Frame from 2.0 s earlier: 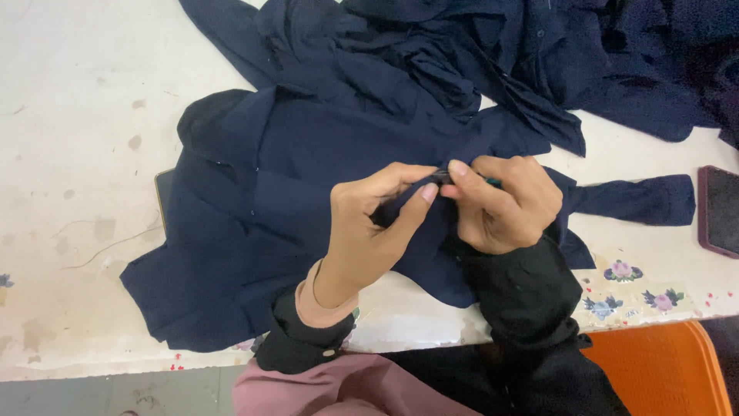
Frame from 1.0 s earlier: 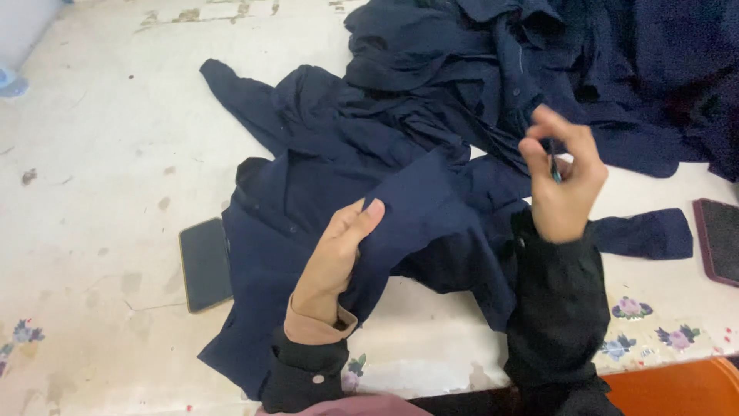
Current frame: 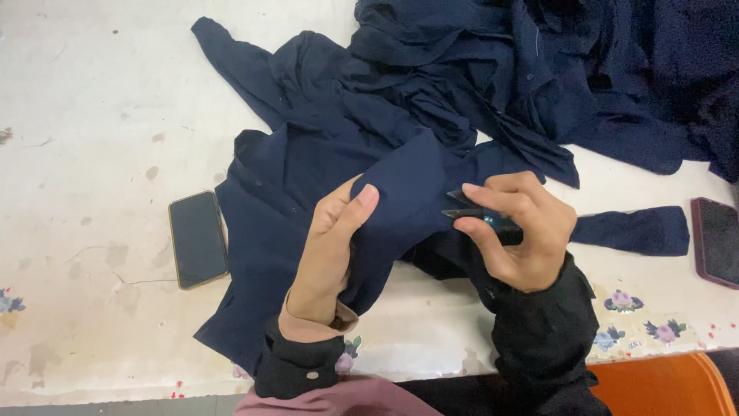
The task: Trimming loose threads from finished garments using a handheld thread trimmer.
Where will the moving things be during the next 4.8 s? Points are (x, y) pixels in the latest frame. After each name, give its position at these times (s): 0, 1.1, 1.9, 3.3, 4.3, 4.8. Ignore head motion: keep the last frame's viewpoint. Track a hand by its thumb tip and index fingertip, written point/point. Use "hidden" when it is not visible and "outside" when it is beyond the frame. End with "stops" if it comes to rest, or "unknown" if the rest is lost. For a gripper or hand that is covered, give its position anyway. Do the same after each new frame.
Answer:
navy button-up shirt: (352, 214) (352, 211) (347, 216) (350, 217) (351, 227) (351, 230)
black and teal thread trimmer: (485, 216) (477, 217) (464, 216) (463, 224) (491, 242) (508, 256)
left hand: (373, 183)/(400, 165) (382, 180)/(402, 172) (375, 189)/(396, 210) (359, 173)/(394, 156) (386, 201)/(365, 224) (389, 200)/(392, 214)
right hand: (454, 215)/(466, 188) (438, 206)/(435, 216) (449, 220)/(455, 203) (444, 220)/(449, 212) (439, 234)/(441, 197) (489, 262)/(460, 260)

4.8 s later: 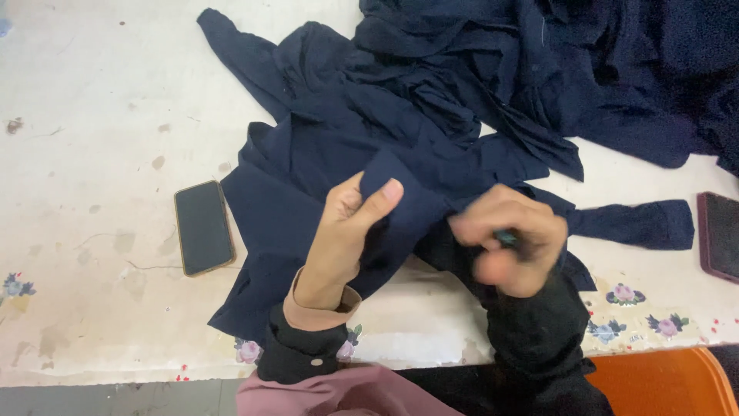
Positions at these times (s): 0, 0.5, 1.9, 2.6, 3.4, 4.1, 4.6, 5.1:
navy button-up shirt: (352, 214) (354, 213) (342, 210) (365, 212) (373, 213) (370, 206) (379, 201) (377, 200)
black and teal thread trimmer: (506, 238) (479, 206) (482, 218) (493, 217) (532, 171) (491, 194) (541, 202) (550, 198)
left hand: (390, 186)/(392, 200) (384, 181)/(395, 186) (429, 223)/(413, 227) (350, 145)/(379, 175) (401, 193)/(396, 190) (433, 194)/(434, 195) (445, 217)/(448, 208) (440, 219)/(440, 211)
right hand: (487, 243)/(459, 243) (465, 231)/(455, 181) (446, 230)/(436, 212) (445, 212)/(438, 213) (487, 156)/(488, 169) (442, 181)/(446, 181) (484, 172)/(475, 184) (509, 167)/(495, 173)

